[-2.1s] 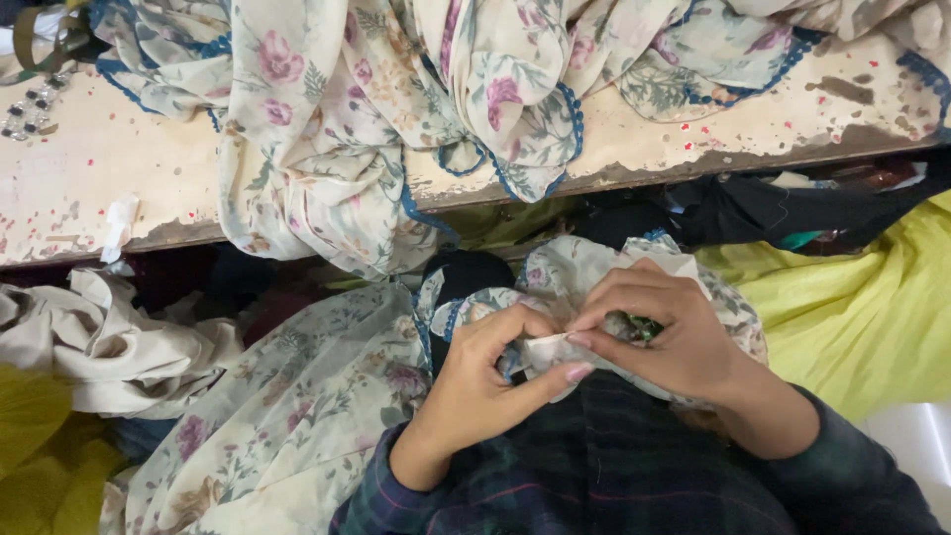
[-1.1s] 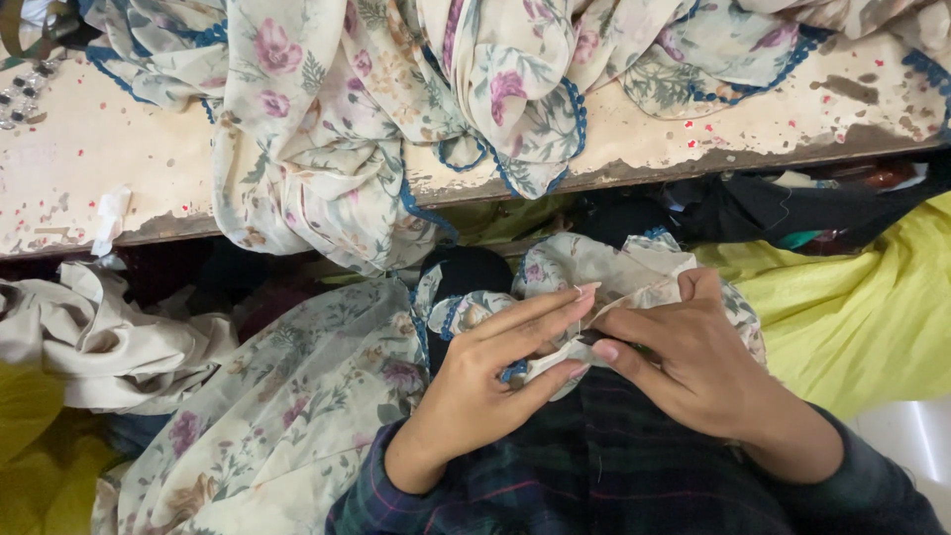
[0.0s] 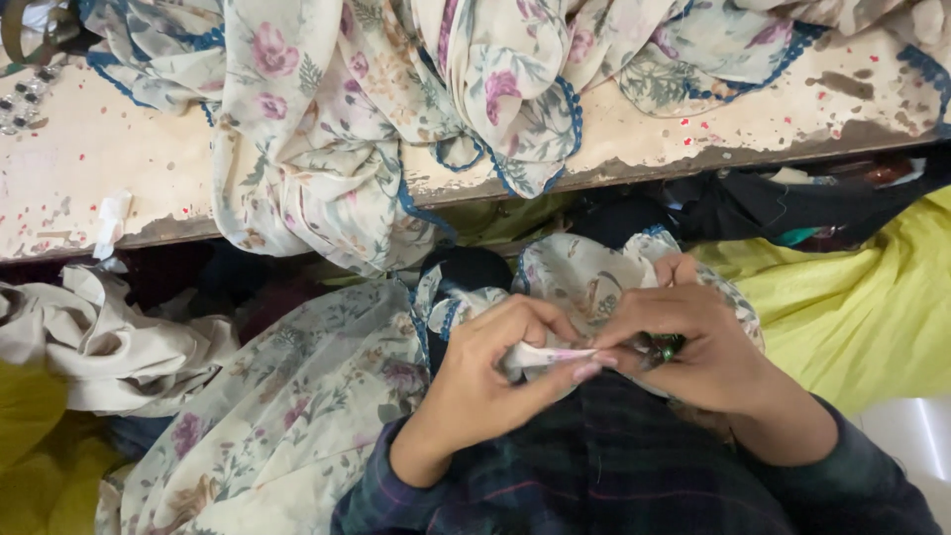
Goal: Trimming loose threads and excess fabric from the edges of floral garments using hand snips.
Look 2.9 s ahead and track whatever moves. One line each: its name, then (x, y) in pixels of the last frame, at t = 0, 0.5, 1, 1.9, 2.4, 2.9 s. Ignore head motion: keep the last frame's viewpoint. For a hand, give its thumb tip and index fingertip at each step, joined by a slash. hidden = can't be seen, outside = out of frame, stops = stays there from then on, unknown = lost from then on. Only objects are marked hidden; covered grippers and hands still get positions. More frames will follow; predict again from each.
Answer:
cream floral garment with blue trim: (572, 297) (575, 303) (566, 280) (587, 310) (573, 285) (575, 288)
green-handled thread snips: (657, 346) (702, 287) (596, 337) (669, 312) (628, 316) (608, 332)
left hand: (585, 368)/(542, 362) (591, 400)/(607, 344) (595, 397)/(605, 302) (593, 361)/(576, 309) (587, 359)/(598, 307) (585, 374)/(604, 324)
right hand: (599, 351)/(597, 351) (639, 289)/(637, 291) (601, 345)/(590, 344) (603, 330)/(601, 328) (638, 321)/(619, 325) (616, 335)/(591, 347)

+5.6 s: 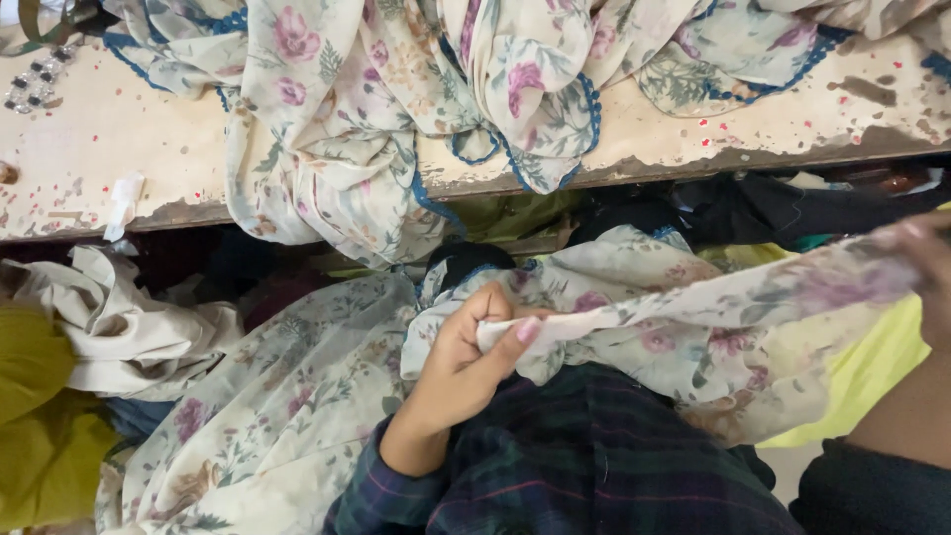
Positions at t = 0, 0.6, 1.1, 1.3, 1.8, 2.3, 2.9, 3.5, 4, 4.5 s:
green-handled thread snips: hidden (661, 352) (689, 357) (680, 358) (667, 360) (668, 362) (675, 362) (675, 409) (728, 329) (672, 340)
left hand: (531, 324)/(496, 345) (543, 335)/(530, 350) (545, 340)/(530, 360) (545, 340)/(530, 361) (553, 351)/(535, 365) (558, 351)/(541, 366) (558, 353)/(541, 367) (576, 360)/(546, 363) (605, 378)/(540, 352) (607, 368)/(540, 355)
right hand: (891, 219)/(905, 250) (658, 371)/(651, 332) (660, 376)/(652, 338) (654, 359)/(658, 357) (643, 385)/(638, 351) (649, 363)/(646, 347) (653, 365)/(668, 363) (656, 377)/(641, 348) (669, 354)/(657, 316) (651, 350)/(640, 330)

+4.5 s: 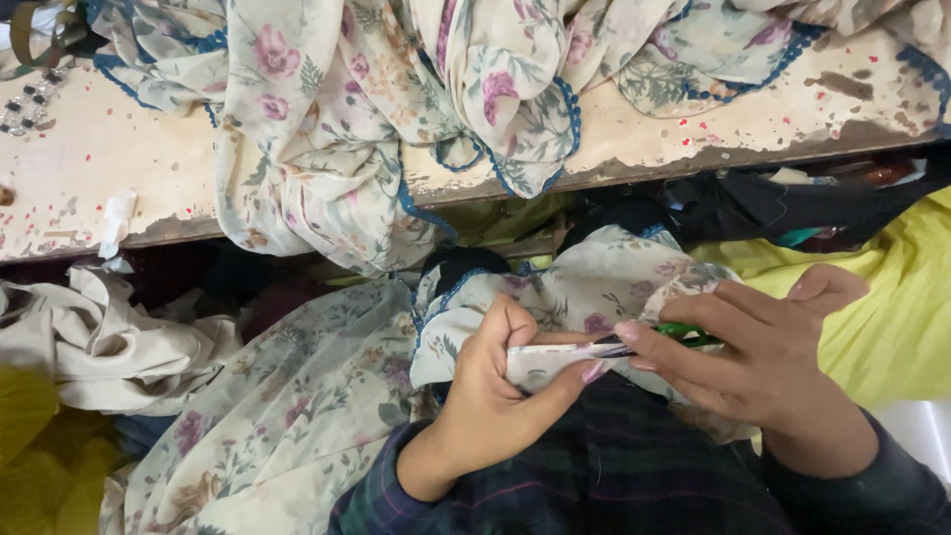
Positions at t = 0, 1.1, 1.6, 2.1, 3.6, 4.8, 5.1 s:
green-handled thread snips: (657, 337) (660, 342) (658, 348) (737, 319) (636, 328) (643, 338) (650, 340)
left hand: (591, 367)/(524, 356) (581, 365)/(532, 360) (585, 370)/(540, 363) (573, 367)/(511, 375) (588, 350)/(527, 332) (591, 363)/(532, 350) (593, 364)/(536, 350)
right hand: (637, 348)/(625, 328) (640, 358)/(623, 336) (660, 340)/(617, 355) (683, 322)/(670, 316) (659, 337)/(654, 311) (631, 347)/(616, 338) (639, 339)/(621, 341)

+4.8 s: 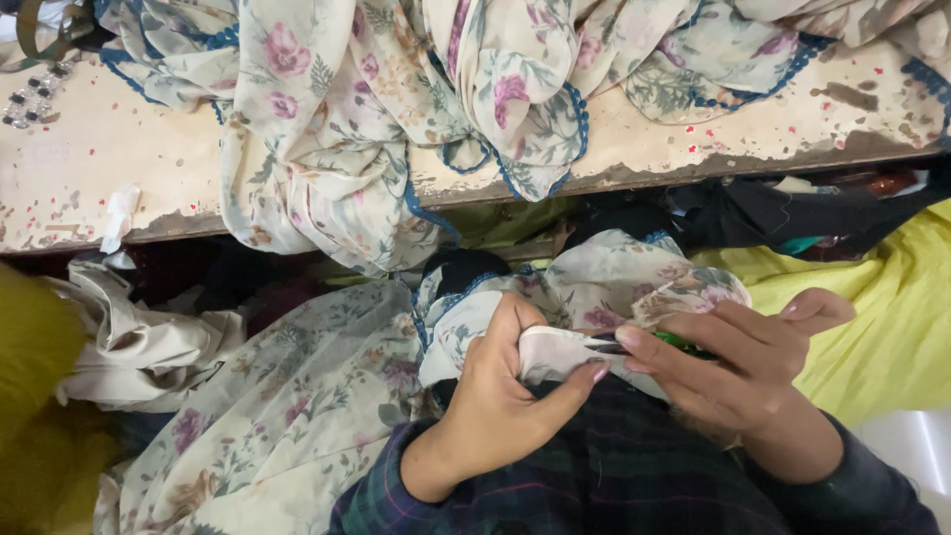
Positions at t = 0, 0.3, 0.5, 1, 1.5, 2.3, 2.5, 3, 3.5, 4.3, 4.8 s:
cream floral garment with blue trim: (582, 309) (584, 309) (584, 309) (585, 308) (598, 316) (582, 314) (576, 322) (586, 321) (616, 316) (612, 318) (604, 321)
green-handled thread snips: (648, 342) (655, 344) (655, 344) (669, 366) (804, 296) (662, 332) (664, 336) (822, 306) (860, 291) (870, 282) (876, 277)
left hand: (596, 366)/(538, 352) (598, 367)/(541, 352) (599, 368)/(542, 353) (614, 381)/(557, 354) (604, 380)/(557, 353) (593, 390)/(561, 352) (509, 348)/(465, 344) (391, 349)/(344, 342) (597, 381)/(587, 327) (538, 366)/(546, 361) (477, 279)/(493, 259)
right hand: (637, 351)/(621, 342) (644, 343)/(626, 344) (649, 344)/(625, 351) (596, 382)/(603, 331) (742, 295)/(738, 271) (636, 365)/(615, 342) (632, 362)/(623, 347) (785, 309)/(774, 311) (806, 291)/(790, 303) (878, 296)/(857, 301) (828, 275)/(813, 275)

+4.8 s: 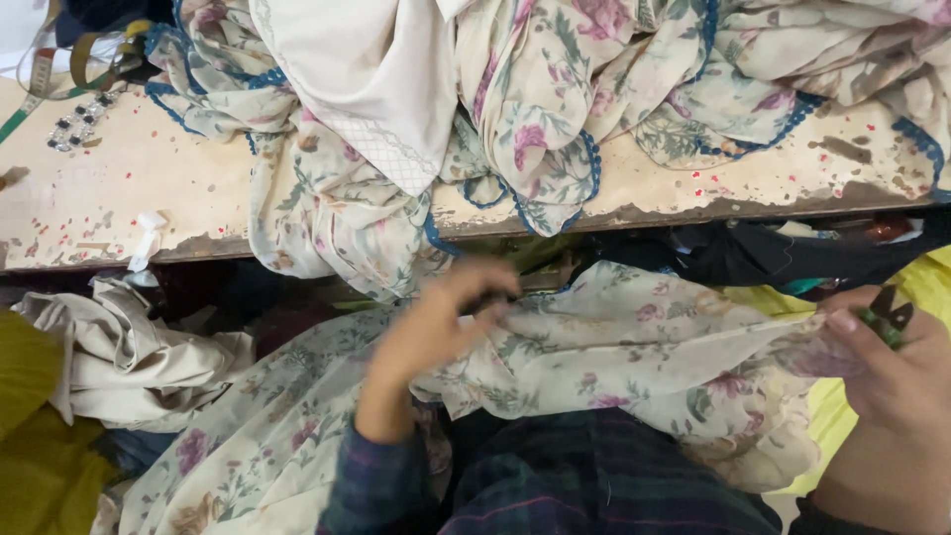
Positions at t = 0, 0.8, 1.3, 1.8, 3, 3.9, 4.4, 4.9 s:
cream floral garment with blue trim: (617, 354) (600, 346) (594, 344) (599, 343) (599, 342) (611, 340) (638, 345) (650, 340)
green-handled thread snips: (884, 320) (822, 303) (811, 297) (805, 294) (795, 296) (844, 298) (851, 301) (859, 303)
plain beige garment with white lining: (371, 74) (371, 74) (395, 23) (408, 27) (402, 12) (226, 100) (177, 94) (177, 94)
left hand: (498, 308)/(514, 289) (348, 148)/(336, 118) (342, 126)/(352, 119) (425, 176)/(445, 160) (460, 156)/(445, 123) (291, 164)/(249, 144) (564, 318)/(568, 329) (580, 338)/(537, 328)
right hand: (837, 315)/(822, 315) (787, 299)/(783, 303) (779, 294)/(775, 297) (772, 293)/(769, 297) (764, 296)/(762, 296) (801, 294)/(798, 297) (934, 327)/(910, 325) (820, 290)/(821, 296)

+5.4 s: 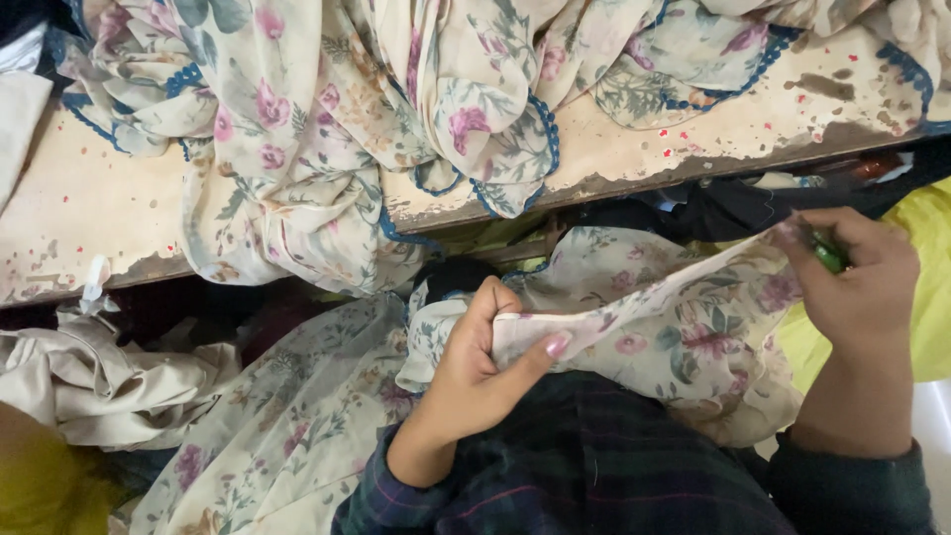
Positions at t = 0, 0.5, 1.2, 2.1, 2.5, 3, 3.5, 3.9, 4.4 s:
cream floral garment with blue trim: (617, 320) (589, 305) (584, 314) (587, 314) (586, 313) (583, 316) (573, 325) (557, 338) (585, 325)
green-handled thread snips: (822, 248) (637, 369) (641, 325) (643, 346) (649, 347) (640, 351) (666, 329) (764, 314) (795, 250)
left hand: (558, 341)/(511, 336) (600, 352)/(574, 339) (571, 352)/(521, 343) (578, 353)/(522, 337) (582, 354)/(524, 338) (582, 357)/(526, 339) (503, 345)/(454, 345) (364, 366)/(309, 379) (515, 352)/(498, 370)
right hand: (781, 229)/(793, 226) (594, 331)/(587, 324) (658, 342)/(646, 304) (622, 356)/(624, 331) (630, 346)/(623, 337) (619, 361)/(614, 339) (627, 356)/(627, 347) (726, 331)/(719, 339) (754, 266)/(747, 269)

